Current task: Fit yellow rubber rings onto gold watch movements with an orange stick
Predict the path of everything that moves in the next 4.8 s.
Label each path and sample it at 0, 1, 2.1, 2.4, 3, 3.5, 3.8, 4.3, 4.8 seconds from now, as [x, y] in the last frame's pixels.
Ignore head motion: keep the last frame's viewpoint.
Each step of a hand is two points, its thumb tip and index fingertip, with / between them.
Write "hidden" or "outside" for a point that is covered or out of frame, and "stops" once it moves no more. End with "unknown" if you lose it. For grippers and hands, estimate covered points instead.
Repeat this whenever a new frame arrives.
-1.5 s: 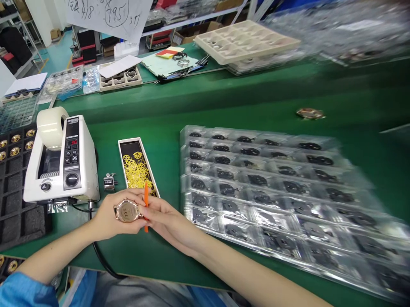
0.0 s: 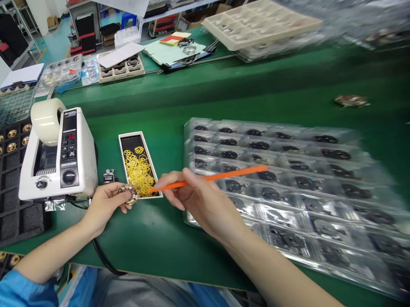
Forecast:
orange stick: [208, 178] [198, 191] [156, 197] [167, 190] [164, 190] [145, 190] [147, 194] [153, 190] [152, 195]
gold watch case: [130, 194] [137, 201] [136, 192] [138, 193] [142, 194] [136, 194] [137, 194] [139, 197] [142, 208]
left hand: [138, 191]/[136, 194] [140, 196]/[145, 187] [140, 197]/[138, 174] [138, 199]/[141, 178] [140, 202]/[144, 180] [141, 194]/[139, 186] [139, 192]/[134, 185] [137, 197]/[138, 197] [143, 199]/[135, 206]
right hand: [178, 168]/[160, 192] [159, 198]/[151, 206] [144, 193]/[134, 190] [143, 192]/[143, 200] [143, 190]/[148, 202] [140, 190]/[139, 198] [139, 192]/[142, 193] [141, 193]/[146, 201] [138, 198]/[147, 206]

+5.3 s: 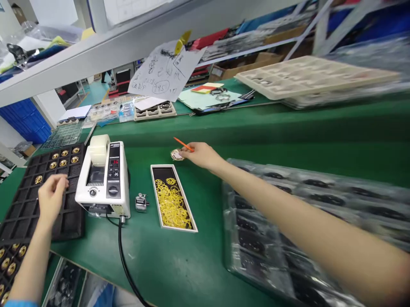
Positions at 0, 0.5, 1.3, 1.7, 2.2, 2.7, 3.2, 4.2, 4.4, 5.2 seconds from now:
orange stick: [184, 145] [209, 145] [232, 209] [236, 216] [240, 237] [216, 266] [229, 256] [273, 277] [200, 261] [233, 245]
gold watch case: [177, 154] [241, 157] stops
gold watch case: [63, 163] [62, 161] [170, 214] [164, 208] [169, 213] [167, 212] [176, 219] [167, 227] [172, 225] [163, 212]
yellow ring: hidden hidden hidden hidden hidden hidden hidden hidden [173, 227] [188, 228]
left hand: [65, 180]/[69, 179] [68, 157]/[64, 161] [177, 211]/[172, 204] [167, 209]/[164, 198] [171, 216]/[168, 200] [168, 214]/[167, 200] [179, 224]/[176, 207] [184, 231]/[177, 227] [185, 232]/[183, 219] [169, 224]/[168, 205]
right hand: [178, 156]/[179, 157] [200, 151]/[203, 160] [219, 200]/[212, 219] [231, 213]/[210, 206] [206, 226]/[196, 230] [197, 247]/[179, 246] [196, 234]/[186, 226] [229, 241]/[200, 236] [193, 235]/[181, 231] [197, 228]/[202, 240]

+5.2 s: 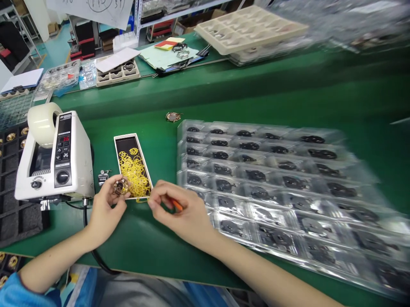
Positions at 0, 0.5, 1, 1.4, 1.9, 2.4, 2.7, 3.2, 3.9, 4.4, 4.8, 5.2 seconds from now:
orange stick: [176, 205] [230, 194] [292, 239] [226, 213] [152, 183] [152, 187] [148, 187] [138, 193] [165, 232] [149, 208] stops
gold watch case: [121, 187] [115, 182] [125, 192] [126, 193] [128, 191] [132, 194] [131, 194] [128, 192] [125, 193] [130, 199] stops
left hand: [127, 198]/[125, 179] [125, 188]/[118, 173] [131, 201]/[128, 181] [131, 204]/[130, 182] [133, 197]/[130, 178] [140, 203]/[137, 183] [139, 200]/[135, 184] [134, 192]/[130, 185] [130, 191]/[125, 197] [136, 196]/[129, 189] [132, 200]/[132, 191] [129, 201]/[132, 191]
right hand: [149, 196]/[153, 207] [215, 195]/[204, 198] [278, 233]/[289, 245] unknown

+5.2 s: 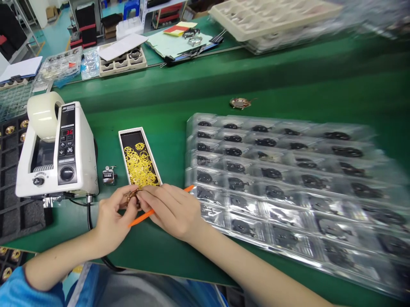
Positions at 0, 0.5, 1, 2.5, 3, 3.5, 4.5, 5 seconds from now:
orange stick: [157, 209] [157, 208] [166, 217] [183, 206] [175, 205] [165, 206] [164, 207] [158, 228]
gold watch case: [135, 200] [133, 197] [139, 211] [139, 201] [138, 205] [139, 213] [138, 210] [139, 234]
left hand: [135, 199]/[139, 188] [141, 197]/[137, 190] [149, 207]/[134, 206] [94, 218]/[97, 206] [60, 207]/[62, 216] [131, 211]/[130, 229] [129, 206]/[130, 220] [162, 233]/[154, 219]
right hand: [143, 199]/[137, 195] [142, 195]/[140, 197] [147, 202]/[146, 212] [146, 205]/[148, 211] [148, 207]/[146, 211] [152, 208]/[150, 212] [150, 207]/[154, 215] [151, 220]/[145, 219]

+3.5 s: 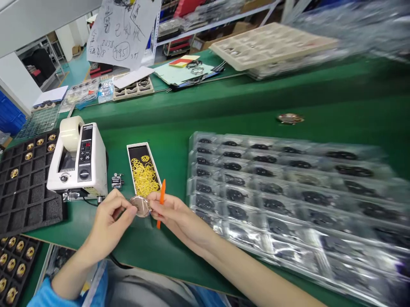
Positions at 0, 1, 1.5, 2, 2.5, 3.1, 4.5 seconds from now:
orange stick: [161, 203] [161, 204] [155, 219] [156, 162] [155, 116] [195, 150] [169, 207]
gold watch case: [140, 206] [139, 205] [137, 222] [135, 172] [183, 119] stops
gold watch case: [51, 148] [51, 148] [51, 148] [51, 148] [51, 150] [141, 189] [138, 184]
left hand: [134, 205]/[133, 220] [133, 204]/[134, 215] [157, 222]/[152, 212] [43, 192]/[47, 184] [52, 141]/[51, 141] [136, 181]/[132, 178] [142, 184]/[141, 174]
right hand: [149, 201]/[150, 210] [148, 201]/[154, 212] [148, 210]/[146, 214] [138, 164]/[146, 174] [152, 120]/[150, 124] [197, 132]/[171, 145] [158, 197]/[143, 192]

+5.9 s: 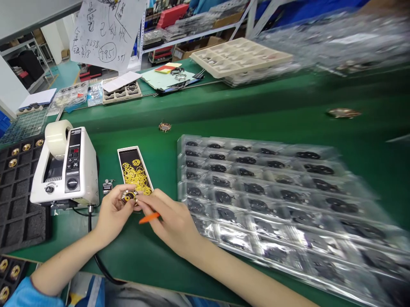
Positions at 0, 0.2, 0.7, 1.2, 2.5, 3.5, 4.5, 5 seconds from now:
orange stick: [150, 218] [146, 205] [162, 193] [210, 168] hidden [155, 185] [145, 186] [137, 189]
gold watch case: [129, 198] [132, 197] [127, 190] [119, 185] [119, 185] [132, 191] [134, 194] [130, 195]
left hand: [139, 200]/[136, 189] [138, 206]/[139, 188] [132, 200]/[132, 182] [124, 193]/[119, 177] [123, 192]/[121, 176] [137, 198]/[139, 179] [139, 203]/[138, 183] [137, 194]/[136, 188]
right hand: [146, 203]/[134, 202] [143, 197]/[136, 199] [143, 198]/[148, 205] [198, 169]/[201, 177] unknown

